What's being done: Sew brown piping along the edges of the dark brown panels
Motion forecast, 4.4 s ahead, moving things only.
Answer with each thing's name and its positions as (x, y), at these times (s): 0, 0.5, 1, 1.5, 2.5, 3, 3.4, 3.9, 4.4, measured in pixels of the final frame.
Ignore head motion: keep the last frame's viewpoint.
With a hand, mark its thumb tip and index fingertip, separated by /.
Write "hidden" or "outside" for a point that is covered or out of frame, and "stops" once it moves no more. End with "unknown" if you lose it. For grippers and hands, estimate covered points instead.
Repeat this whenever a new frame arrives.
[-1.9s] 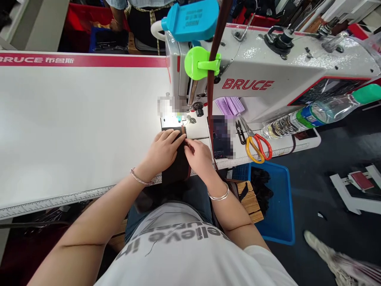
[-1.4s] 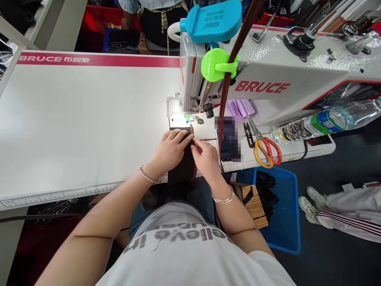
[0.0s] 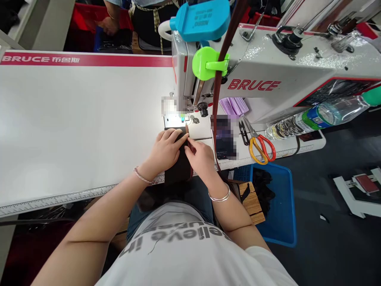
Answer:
long brown piping strip: (215, 107) (215, 106) (216, 105) (217, 106) (223, 105) stops
left hand: (178, 146)/(189, 135) (178, 145)/(188, 134) (178, 143)/(187, 132) (177, 141)/(185, 130) (176, 136)/(184, 127) stops
right hand: (187, 146)/(186, 138) (182, 146)/(186, 137) (181, 145)/(186, 134) (181, 144)/(185, 133) (180, 139)/(184, 129) stops

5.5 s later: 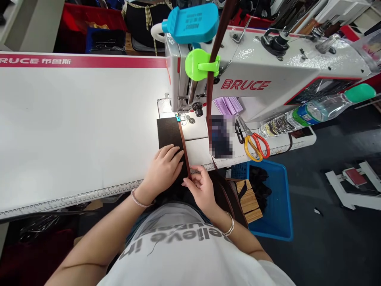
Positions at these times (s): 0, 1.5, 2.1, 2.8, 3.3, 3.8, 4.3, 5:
left hand: (181, 162)/(184, 152) (174, 170)/(181, 158) (179, 174)/(183, 160) (179, 173)/(183, 160) (180, 173)/(183, 159) (178, 173)/(183, 160) (181, 175)/(185, 163) (180, 175)/(185, 163)
right hand: (185, 178)/(188, 168) (186, 176)/(183, 180) stops

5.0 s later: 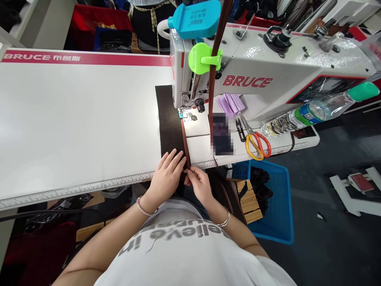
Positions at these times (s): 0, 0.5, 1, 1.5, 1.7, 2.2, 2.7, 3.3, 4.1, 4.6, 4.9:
dark brown fabric panel: (171, 130) (171, 130) (171, 130) (171, 129) (171, 128) (171, 126) (170, 125) (170, 125) (169, 122) stops

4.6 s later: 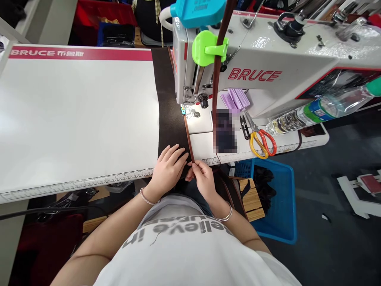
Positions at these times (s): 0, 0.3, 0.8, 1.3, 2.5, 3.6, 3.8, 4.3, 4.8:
right hand: (192, 162)/(188, 166) (192, 162)/(188, 165) (192, 161)/(188, 165) (193, 161)/(189, 164) (191, 160)/(187, 163) (191, 160)/(187, 163) (191, 167)/(187, 165) (222, 109)/(208, 102) (238, 184)/(238, 190)

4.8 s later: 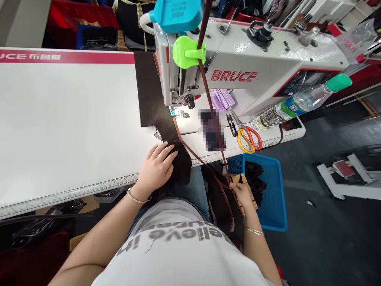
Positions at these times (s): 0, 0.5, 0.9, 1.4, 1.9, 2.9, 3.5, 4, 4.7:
long brown piping strip: (210, 99) (200, 97) (217, 97) (199, 98) (211, 99) (207, 102) (224, 97) (218, 97) (213, 96)
left hand: (171, 162)/(178, 153) (170, 162)/(179, 153) (170, 162)/(178, 153) (170, 162)/(179, 152) (170, 161)/(177, 152) (170, 162)/(177, 152) (170, 162)/(178, 152) (169, 162)/(178, 152) (188, 162)/(182, 143)
right hand: (230, 179)/(231, 186) (223, 147)/(223, 138) (239, 151)/(230, 149) (251, 177)/(249, 178) (219, 136)/(209, 134) (211, 142)/(215, 128) (251, 165)/(247, 166) (236, 167)/(237, 166) (202, 169)/(197, 170)

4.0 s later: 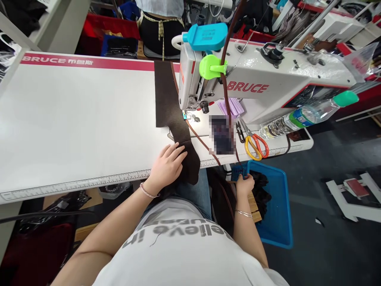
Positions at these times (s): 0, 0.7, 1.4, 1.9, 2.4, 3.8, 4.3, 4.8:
dark brown fabric panel: (174, 121) (174, 120) (175, 121) (175, 119) (176, 121) (177, 121) (179, 140) (181, 143)
long brown piping strip: (227, 105) (225, 104) (224, 106) (225, 105) (225, 105) (224, 103) (221, 101) (221, 102)
left hand: (180, 162)/(188, 153) (197, 163)/(192, 145) (177, 171)/(188, 154) (177, 164)/(186, 150) (180, 161)/(188, 147) (178, 156)/(189, 148) (174, 133)/(171, 125) (180, 127)/(176, 130)
right hand: (241, 174)/(242, 173) (209, 171)/(205, 172) (197, 174)/(193, 177) (196, 169)/(192, 173) (194, 168)/(188, 172) (187, 153)/(189, 153) (182, 125)/(189, 129) (183, 122)/(187, 126)

